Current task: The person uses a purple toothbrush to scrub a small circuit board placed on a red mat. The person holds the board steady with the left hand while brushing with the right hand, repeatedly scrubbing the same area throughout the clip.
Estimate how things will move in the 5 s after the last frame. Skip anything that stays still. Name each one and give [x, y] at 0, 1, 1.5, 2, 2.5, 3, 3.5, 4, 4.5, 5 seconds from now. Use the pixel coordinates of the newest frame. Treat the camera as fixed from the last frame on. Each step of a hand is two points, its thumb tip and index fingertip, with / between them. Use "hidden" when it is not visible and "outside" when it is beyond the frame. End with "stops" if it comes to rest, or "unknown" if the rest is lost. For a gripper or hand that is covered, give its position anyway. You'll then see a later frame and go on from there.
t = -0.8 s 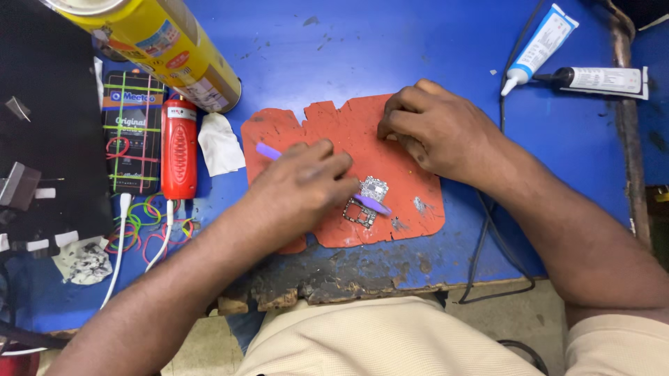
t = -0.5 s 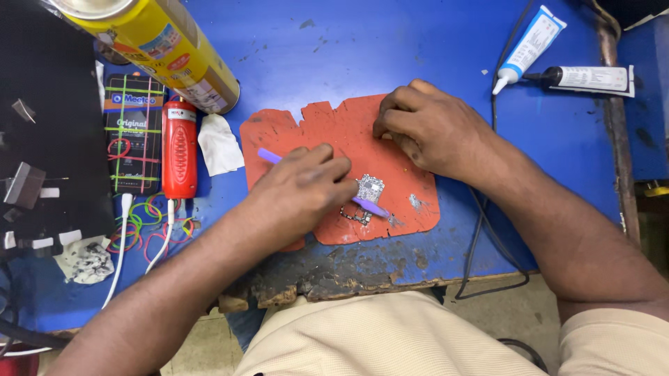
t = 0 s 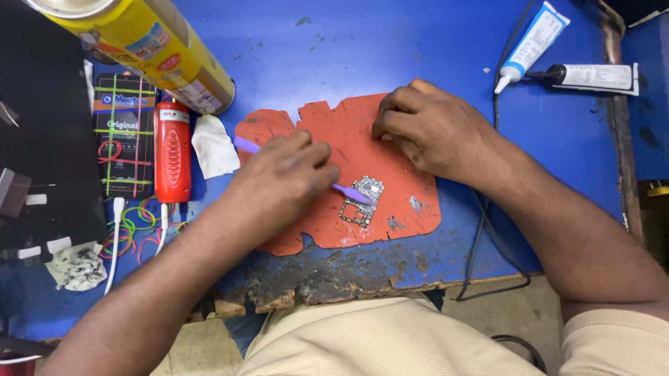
purple toothbrush: [303, 172] [321, 186] [295, 166] [300, 172] [309, 176] [299, 163] [316, 175] [300, 164] [319, 184] [293, 165]
left hand: [315, 189]/[324, 183] [323, 207]/[342, 193] [312, 184]/[318, 178] [320, 188]/[330, 179] [328, 193]/[329, 186] [319, 177]/[324, 171] [333, 193]/[333, 185] [323, 182]/[328, 173] [329, 202]/[334, 193] [301, 180]/[307, 174]

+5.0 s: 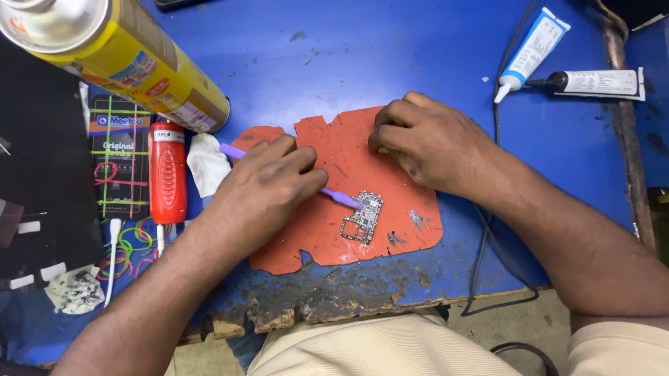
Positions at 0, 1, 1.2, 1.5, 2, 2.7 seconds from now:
purple toothbrush: [292, 178] [296, 187] [310, 203] [284, 168] [360, 210] [397, 163]
left hand: [300, 193]/[306, 186] [317, 207]/[324, 197] [320, 221]/[330, 212] [283, 179]/[294, 170] [344, 213]/[349, 170] [338, 242]/[358, 191]
right hand: [392, 155]/[377, 148] [390, 153]/[375, 147] [392, 153]/[377, 147] [389, 160]/[374, 154] [379, 211]/[365, 204] [415, 159]/[404, 157]

